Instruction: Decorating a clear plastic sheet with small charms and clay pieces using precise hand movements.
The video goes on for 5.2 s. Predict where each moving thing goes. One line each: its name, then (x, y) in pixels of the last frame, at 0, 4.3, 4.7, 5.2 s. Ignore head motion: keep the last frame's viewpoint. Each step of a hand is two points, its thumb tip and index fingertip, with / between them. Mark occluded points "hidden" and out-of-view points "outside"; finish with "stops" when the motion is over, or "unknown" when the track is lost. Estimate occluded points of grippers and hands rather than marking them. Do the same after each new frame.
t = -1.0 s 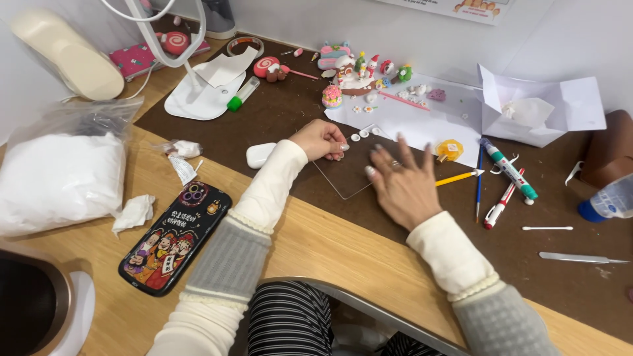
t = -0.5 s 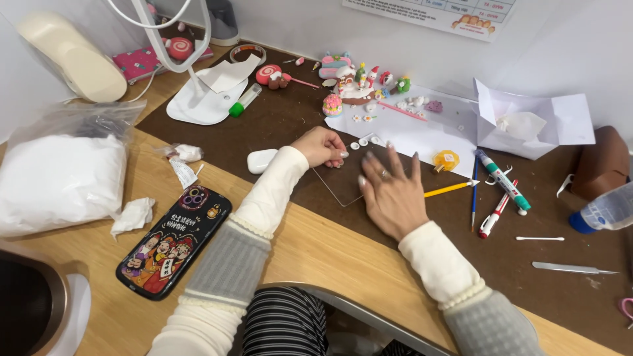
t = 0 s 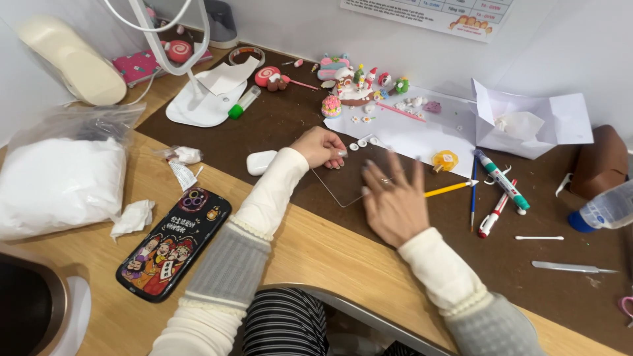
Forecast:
small yellow bottle with gold cap: (445, 160) (445, 160) (445, 160) (405, 145)
left hand: (343, 155)/(344, 154) (362, 160)/(361, 159) (347, 153)/(361, 147) (358, 166)/(362, 157)
right hand: (364, 190)/(363, 171) (544, 113)/(555, 109) (464, 133)/(488, 131) (406, 142)/(411, 134)

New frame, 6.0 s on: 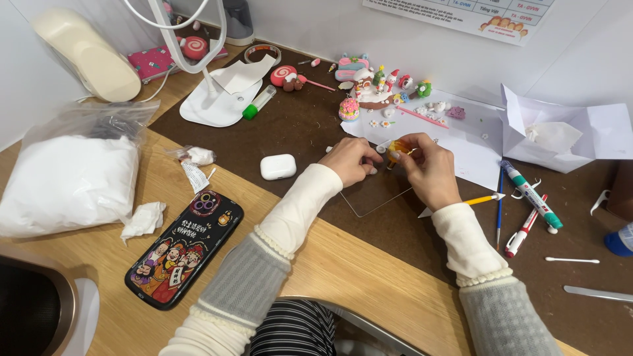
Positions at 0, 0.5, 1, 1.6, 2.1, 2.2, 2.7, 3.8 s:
small yellow bottle with gold cap: (398, 150) (397, 150) (396, 150) (395, 150) (395, 150) (395, 150) (422, 145) (419, 148)
small round white clay piece: (390, 166) (390, 166) (390, 166) (390, 166) (390, 166) (390, 166) (416, 146) (415, 158)
left hand: (373, 168)/(378, 162) (373, 168)/(378, 161) (372, 167)/(378, 161) (370, 163)/(376, 157) (369, 163)/(375, 157) (369, 162)/(375, 156) (369, 157)/(373, 150) (366, 154)/(370, 149)
right hand: (395, 153)/(401, 143) (393, 155)/(399, 144) (391, 155)/(397, 143) (392, 157)/(396, 143) (391, 158)/(396, 144) (391, 157)/(397, 143) (430, 141)/(421, 136) (426, 144)/(419, 138)

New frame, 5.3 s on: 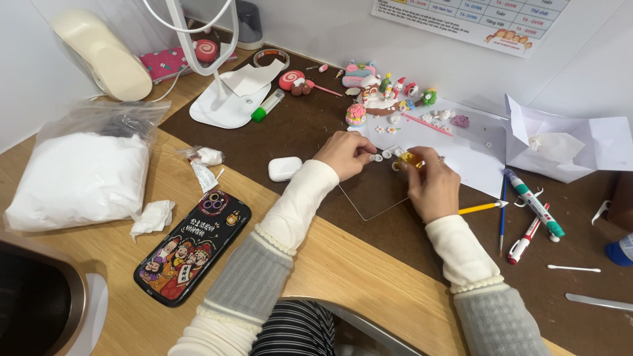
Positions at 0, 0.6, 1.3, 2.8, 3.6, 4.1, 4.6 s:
small yellow bottle with gold cap: (409, 159) (424, 161) (415, 155) (442, 152) (452, 154) (456, 164) (456, 164)
small round white clay piece: (396, 167) (417, 149) (396, 158) (356, 167) (353, 169) stops
left hand: (369, 157)/(372, 154) (393, 138)/(400, 140) (400, 150)/(402, 148) (367, 125)/(378, 133) (345, 175)/(350, 161) (352, 170)/(348, 167) (352, 172)/(349, 169)
right hand: (408, 165)/(414, 151) (432, 151)/(423, 145) (417, 152)/(428, 142) (449, 147)/(454, 145) (454, 153)/(462, 145) (557, 179)/(566, 159) outside

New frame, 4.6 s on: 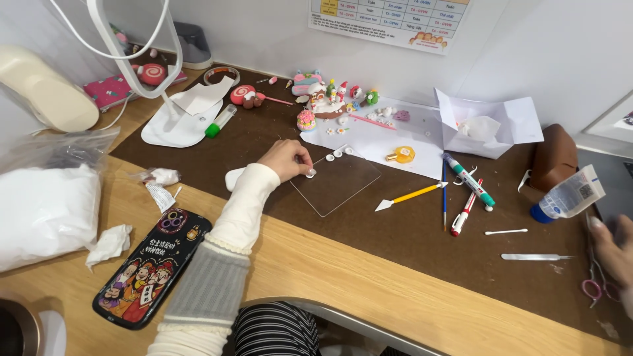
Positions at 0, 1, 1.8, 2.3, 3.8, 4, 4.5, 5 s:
small round white clay piece: (311, 173) (311, 172) (312, 172) (312, 173) (345, 138) (354, 149) stops
left hand: (312, 173)/(308, 171) (311, 167)/(308, 166) (311, 168)/(307, 168) (310, 169)/(309, 169) (337, 138)/(337, 139) (348, 147)/(346, 147) (330, 146)/(328, 145) (302, 162)/(301, 154)
right hand: (595, 220)/(621, 216) (611, 200)/(604, 206) (613, 201)/(610, 211) (614, 203)/(616, 225) (620, 207)/(609, 233) (621, 206)/(612, 236) (620, 205)/(609, 222) unknown

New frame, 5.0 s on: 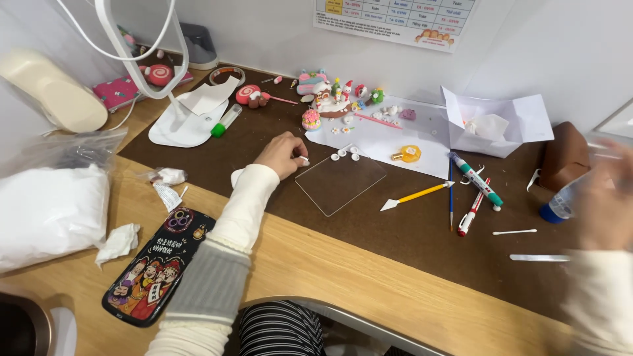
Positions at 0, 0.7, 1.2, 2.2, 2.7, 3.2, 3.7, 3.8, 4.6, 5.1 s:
small lump of white clay: (305, 161) (350, 155) (350, 158) (349, 166) (352, 162) (349, 160) (324, 152) (319, 150) (320, 135) hidden
left hand: (307, 163)/(306, 155) (350, 156)/(350, 153) (349, 158)/(352, 150) (345, 167)/(347, 153) (349, 163)/(350, 156) (349, 161)/(351, 162) (321, 154)/(321, 152) (317, 152)/(313, 149) (340, 197)/(322, 140) (339, 197)/(322, 145)

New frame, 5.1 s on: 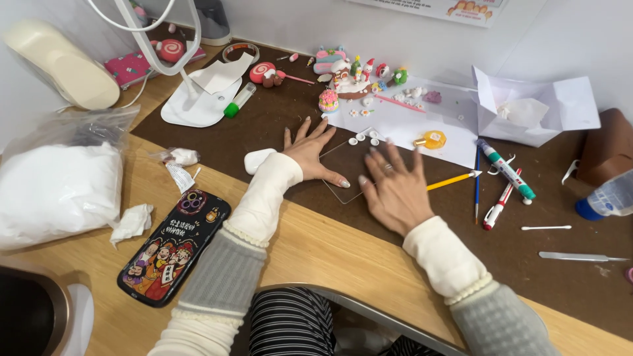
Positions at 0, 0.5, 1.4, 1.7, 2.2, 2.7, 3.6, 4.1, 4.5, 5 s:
right hand: (362, 181)/(367, 158) (366, 192)/(372, 169) (378, 178)/(380, 160) (372, 173)/(374, 158) (359, 183)/(358, 166) (368, 180)/(373, 163) (371, 181)/(374, 162) (362, 182)/(363, 162) (370, 181)/(370, 161) (364, 185)/(364, 166)

